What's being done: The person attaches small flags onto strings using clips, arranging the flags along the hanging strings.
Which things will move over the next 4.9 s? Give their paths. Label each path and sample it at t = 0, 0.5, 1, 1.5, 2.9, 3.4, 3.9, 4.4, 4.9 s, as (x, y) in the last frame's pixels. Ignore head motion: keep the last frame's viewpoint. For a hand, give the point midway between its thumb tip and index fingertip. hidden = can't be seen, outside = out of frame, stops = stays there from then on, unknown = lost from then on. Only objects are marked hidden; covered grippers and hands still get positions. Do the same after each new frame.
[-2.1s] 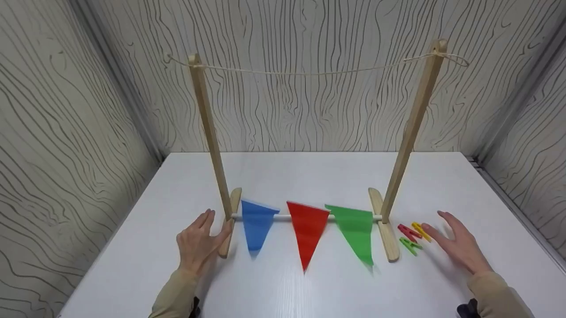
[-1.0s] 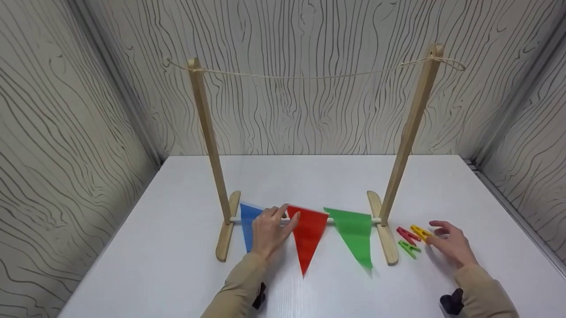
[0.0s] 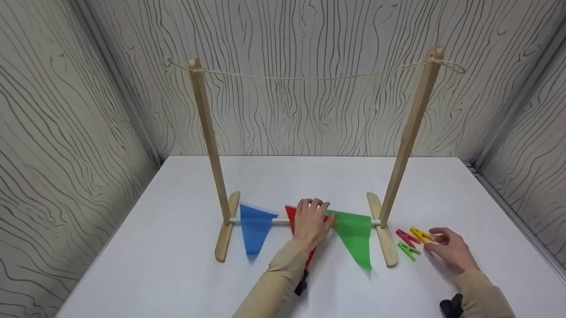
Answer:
green triangular flag: (355, 234) (355, 234) (355, 234) (360, 232) (363, 230) (362, 227) (359, 218) stops
left hand: (338, 216) (344, 218) (349, 222) (344, 218) (335, 218) (335, 216) (338, 210) stops

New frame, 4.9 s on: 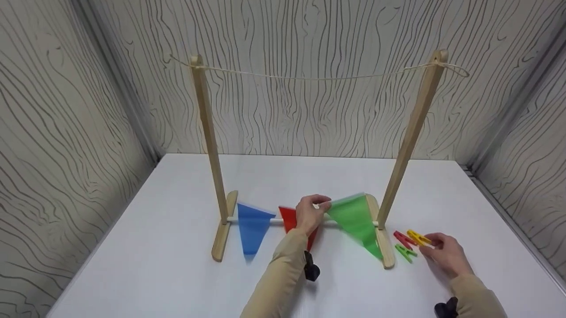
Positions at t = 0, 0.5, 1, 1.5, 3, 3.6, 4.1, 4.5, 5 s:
green triangular flag: (357, 218) (356, 218) (352, 216) (355, 208) (363, 183) (367, 168) (364, 156) (364, 145) (368, 135)
yellow clothespin: (418, 238) (420, 233) (416, 225) (415, 214) (424, 163) (428, 144) (431, 121) (438, 105) (441, 93)
left hand: (336, 210) (338, 210) (339, 207) (341, 200) (341, 172) (344, 157) (339, 144) (337, 132) (340, 122)
right hand: (429, 249) (431, 244) (426, 235) (428, 222) (443, 169) (449, 149) (453, 125) (459, 108) (463, 95)

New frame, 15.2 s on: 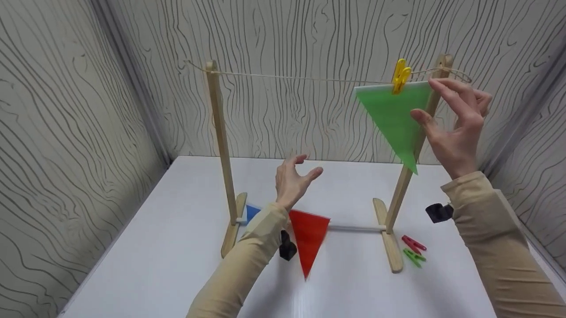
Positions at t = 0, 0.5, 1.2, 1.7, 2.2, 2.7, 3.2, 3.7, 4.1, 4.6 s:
left hand: (321, 171) (311, 190) (303, 207) (303, 216) (304, 220) stops
right hand: (425, 105) (423, 133) (427, 179) (429, 206) (426, 227) (428, 243) (426, 255) (425, 261) (424, 263) (424, 266)

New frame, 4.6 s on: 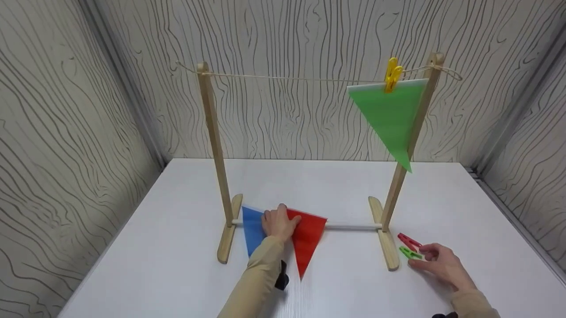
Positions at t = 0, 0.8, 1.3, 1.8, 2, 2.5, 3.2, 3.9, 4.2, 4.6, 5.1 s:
red triangular flag: (305, 236) (305, 232) (305, 229) (303, 226) (303, 225) (305, 222) (305, 210) (304, 199) (304, 196) (304, 193) (303, 191)
green clothespin: (410, 254) (410, 254) (411, 254) (411, 252) (411, 249) (412, 243) (411, 232) (404, 223) (400, 219) (396, 212) (392, 204)
left hand: (301, 223) (298, 216) (297, 214) (300, 214) (300, 215) (301, 212) (302, 208) (301, 200) (301, 194) (301, 188) (301, 182)
right hand: (420, 263) (419, 265) (420, 265) (421, 263) (422, 260) (422, 255) (420, 245) (411, 235) (407, 231) (403, 226) (399, 218)

